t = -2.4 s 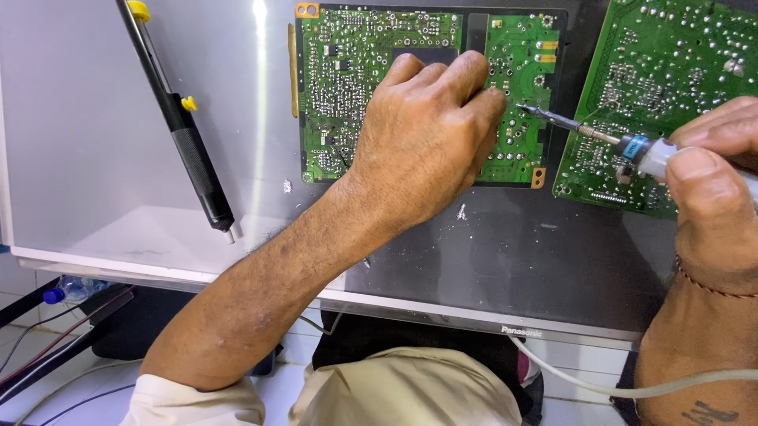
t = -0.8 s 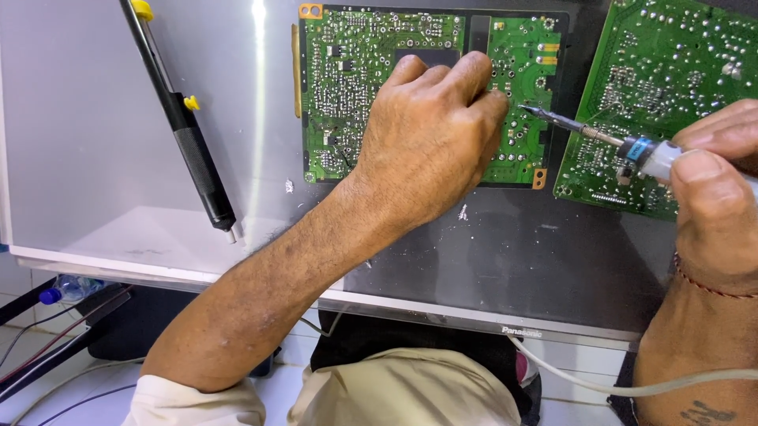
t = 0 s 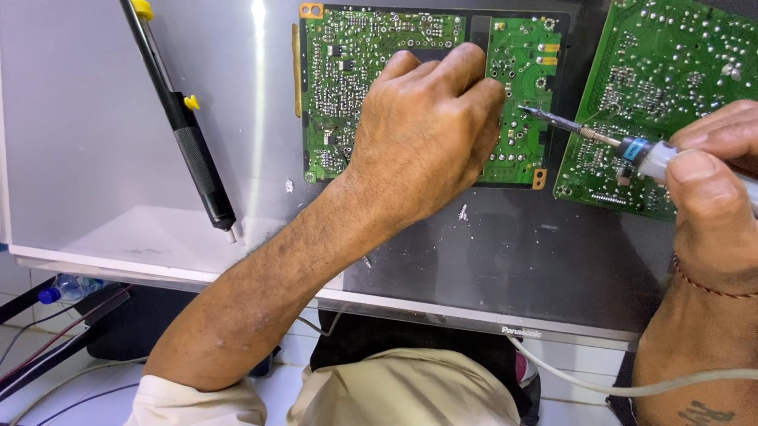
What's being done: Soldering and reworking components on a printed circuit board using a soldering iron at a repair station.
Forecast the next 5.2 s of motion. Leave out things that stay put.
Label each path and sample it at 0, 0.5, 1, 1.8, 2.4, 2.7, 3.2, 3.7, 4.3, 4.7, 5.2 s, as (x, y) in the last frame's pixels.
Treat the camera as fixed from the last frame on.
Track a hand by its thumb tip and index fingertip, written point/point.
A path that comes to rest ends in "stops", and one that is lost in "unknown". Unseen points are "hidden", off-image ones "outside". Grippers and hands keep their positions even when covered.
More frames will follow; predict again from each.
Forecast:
soldering iron with grey handle and blue collar: (636, 150) (635, 153) (655, 149) (626, 157) (621, 155) (621, 154) (622, 154) (625, 155) (631, 151) (619, 152) (617, 152)
thin silver solder wire: hidden (505, 83) (500, 96) (491, 113) hidden hidden hidden hidden hidden hidden hidden
left hand: (489, 100)/(478, 116) (480, 78)/(474, 87) (468, 96)/(467, 93) (473, 99)/(454, 119) (468, 102)/(455, 122) (465, 106)/(458, 120) (465, 101)/(456, 117) (467, 98)/(455, 113) (475, 102)/(458, 103) stops
right hand: (685, 159)/(698, 152) (685, 159)/(696, 153) (707, 164)/(716, 156) (677, 168)/(685, 158) (673, 161)/(682, 154) (672, 162)/(680, 156) (672, 164)/(682, 153) (676, 165)/(683, 157) (686, 163)/(693, 154) (670, 161)/(680, 158) (666, 159)/(680, 157)

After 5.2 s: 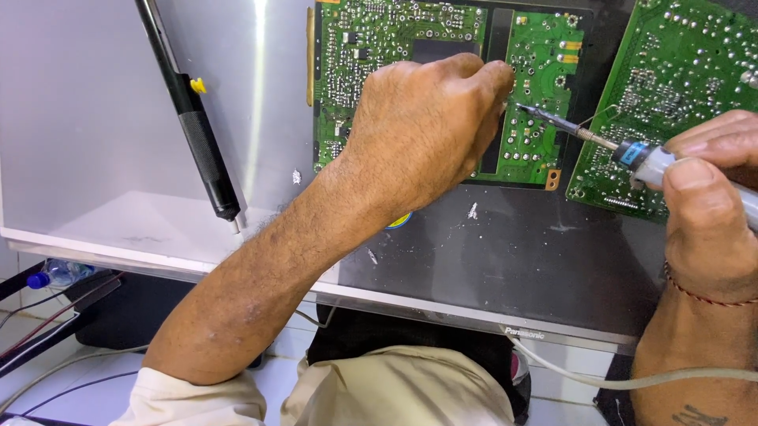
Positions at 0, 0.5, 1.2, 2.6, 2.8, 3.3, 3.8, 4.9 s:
left hand: (495, 96)/(479, 103) (493, 92)/(478, 99) (482, 103)/(480, 108) (485, 100)/(479, 103) (485, 88)/(478, 94) (485, 96)/(477, 94) (490, 103)/(481, 109) (475, 96)/(477, 95)

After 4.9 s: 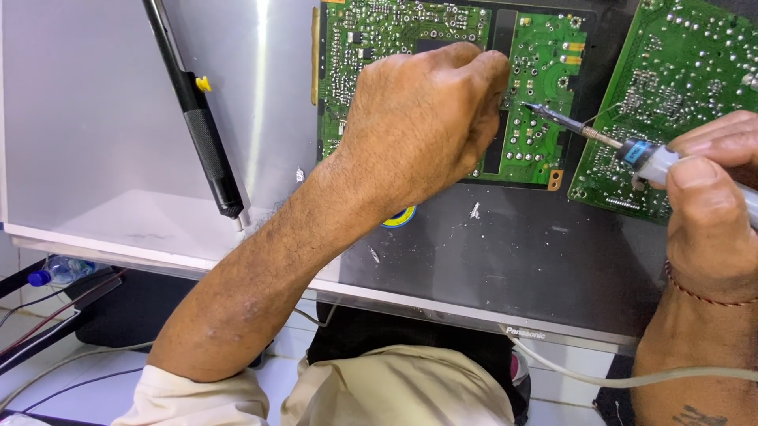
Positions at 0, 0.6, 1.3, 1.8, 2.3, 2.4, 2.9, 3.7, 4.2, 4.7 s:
soldering iron with grey handle and blue collar: (636, 154) (665, 149) (657, 174) (705, 130) (685, 140) (673, 149) (644, 165) (624, 162) stops
thin silver solder wire: (514, 95) (499, 81) (508, 108) (504, 68) (493, 95) (498, 102) stops
left hand: (479, 96)/(480, 95) (464, 94)/(471, 84) (457, 133)/(471, 143) (483, 76)/(468, 60) (462, 96)/(464, 84) (457, 105)/(463, 100) (472, 105)/(465, 104) stops
right hand: (689, 164)/(704, 163) (718, 171)/(717, 173) (719, 175)/(719, 170) (749, 142)/(738, 152) (735, 148)/(730, 177) (725, 154)/(715, 167) (690, 181)/(701, 176) (674, 175)/(680, 168) (669, 176)/(674, 170) (665, 173)/(675, 170)

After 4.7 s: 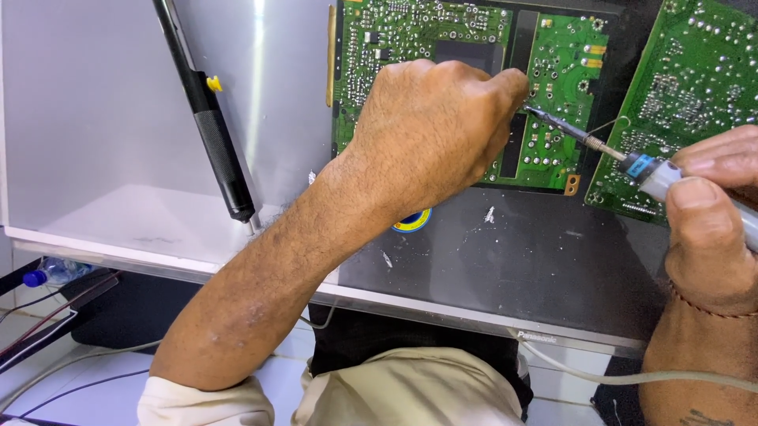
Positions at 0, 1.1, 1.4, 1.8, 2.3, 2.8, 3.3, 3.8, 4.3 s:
thin silver solder wire: (523, 105) hidden hidden hidden hidden (523, 105) (535, 76) (532, 70) (524, 65)
left hand: (491, 107)/(481, 111) (488, 108)/(485, 115) (483, 106)/(483, 115) (487, 110)/(486, 113) (485, 114)/(484, 112) (489, 113)/(482, 106) (512, 79)/(504, 71) (500, 85)/(502, 77) (501, 70)/(501, 59)

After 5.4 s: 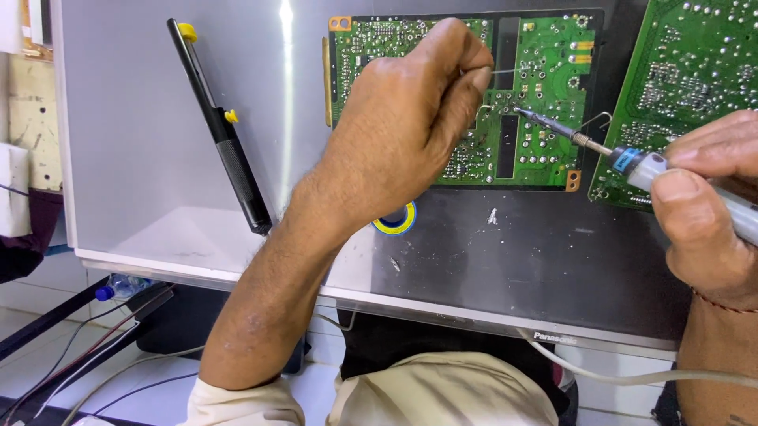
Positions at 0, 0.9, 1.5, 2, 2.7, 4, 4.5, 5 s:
thin silver solder wire: (505, 72) (502, 102) (502, 107) (504, 104) (506, 103) (497, 105) stops
left hand: (476, 76)/(471, 85) (469, 106)/(468, 107) (466, 113)/(469, 111) (466, 111)/(469, 111) (474, 107)/(471, 109) (461, 111)/(462, 110) (458, 113)/(461, 110) (466, 112)/(464, 110)

